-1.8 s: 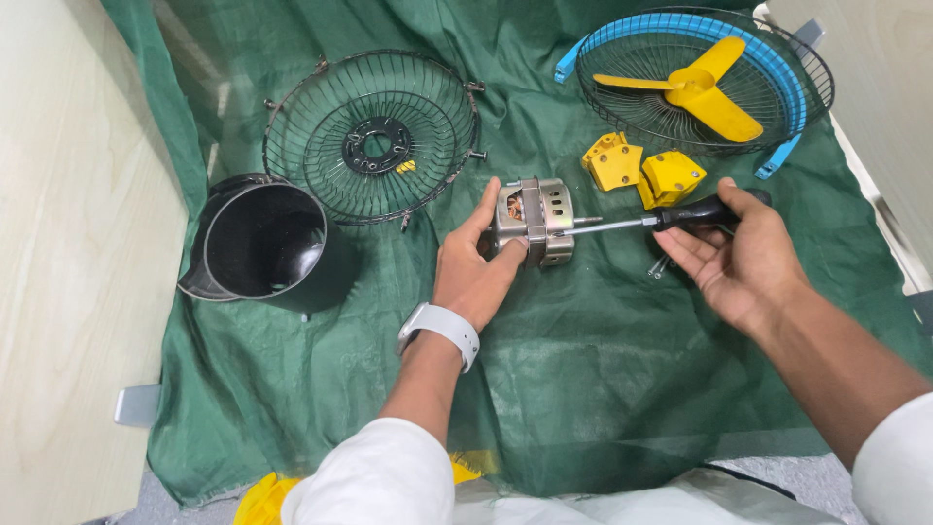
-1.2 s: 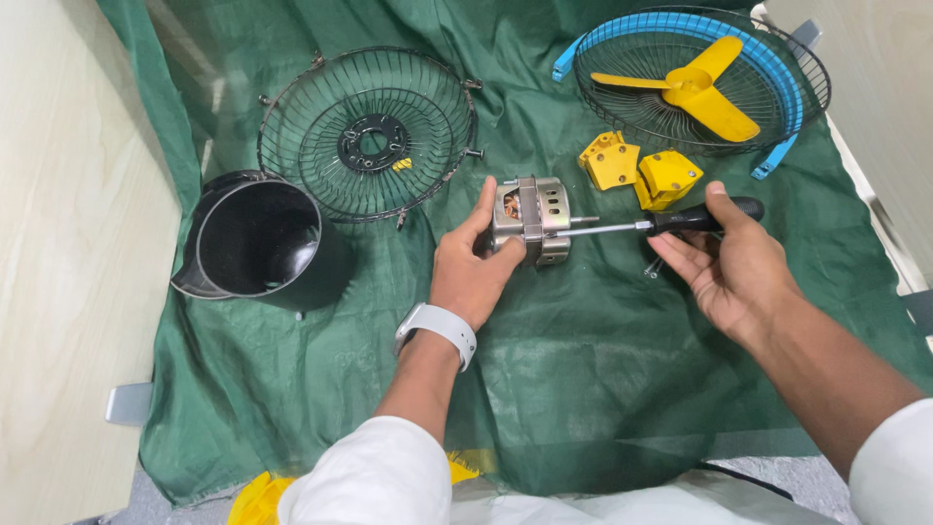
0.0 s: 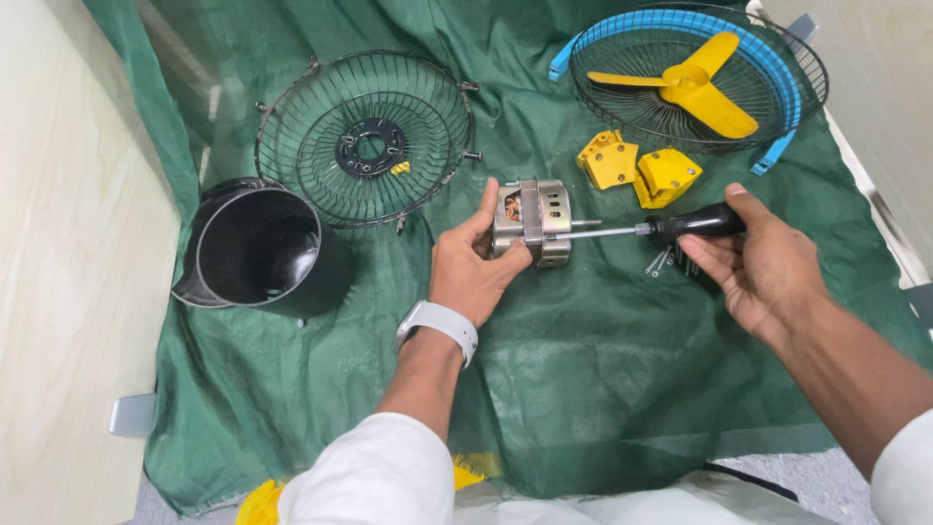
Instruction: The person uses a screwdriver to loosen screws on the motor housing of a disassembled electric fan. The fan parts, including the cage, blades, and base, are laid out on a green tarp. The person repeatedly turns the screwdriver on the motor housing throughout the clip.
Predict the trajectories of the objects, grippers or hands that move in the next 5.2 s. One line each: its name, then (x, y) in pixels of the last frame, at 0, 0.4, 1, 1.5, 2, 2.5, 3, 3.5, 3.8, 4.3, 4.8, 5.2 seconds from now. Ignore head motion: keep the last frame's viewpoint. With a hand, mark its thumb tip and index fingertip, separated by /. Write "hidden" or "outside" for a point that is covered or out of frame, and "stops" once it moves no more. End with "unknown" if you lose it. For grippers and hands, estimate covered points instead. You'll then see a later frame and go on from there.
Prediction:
black-handled screwdriver: (660, 227) (660, 227) (660, 219) (666, 217) (666, 213) (668, 207) stops
right hand: (737, 190)/(716, 214) (737, 194)/(716, 214) (746, 193)/(742, 176) (757, 192)/(751, 177) (752, 188)/(763, 169) (756, 176)/(755, 165) (753, 190)/(761, 156) (760, 182)/(768, 152) (766, 179)/(758, 161) (762, 182)/(765, 152) (754, 177)/(763, 152) (758, 188)/(762, 153)

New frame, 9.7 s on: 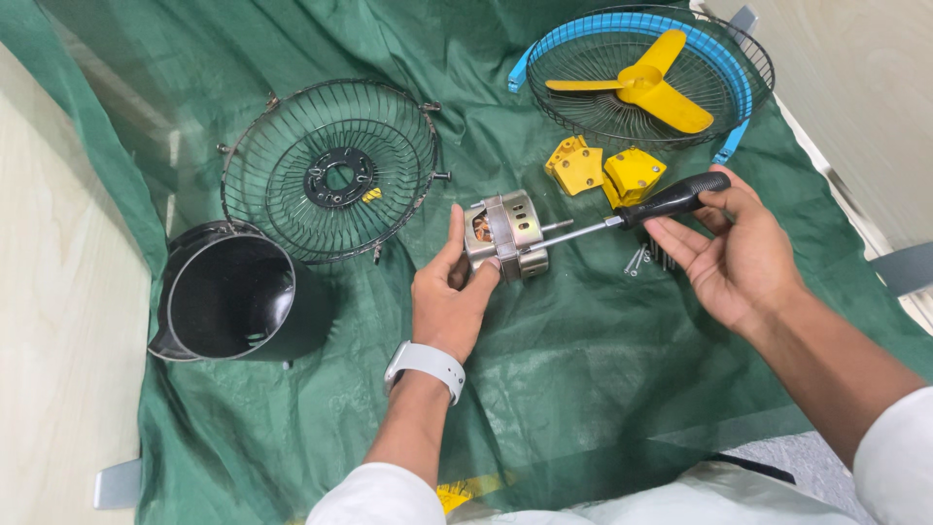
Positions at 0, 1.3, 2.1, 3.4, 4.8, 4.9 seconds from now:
right hand: (709, 185)/(705, 165) (706, 188)/(716, 154) (708, 186)/(720, 151) (703, 180)/(715, 150) (712, 179)/(717, 160) (707, 178)/(715, 159)

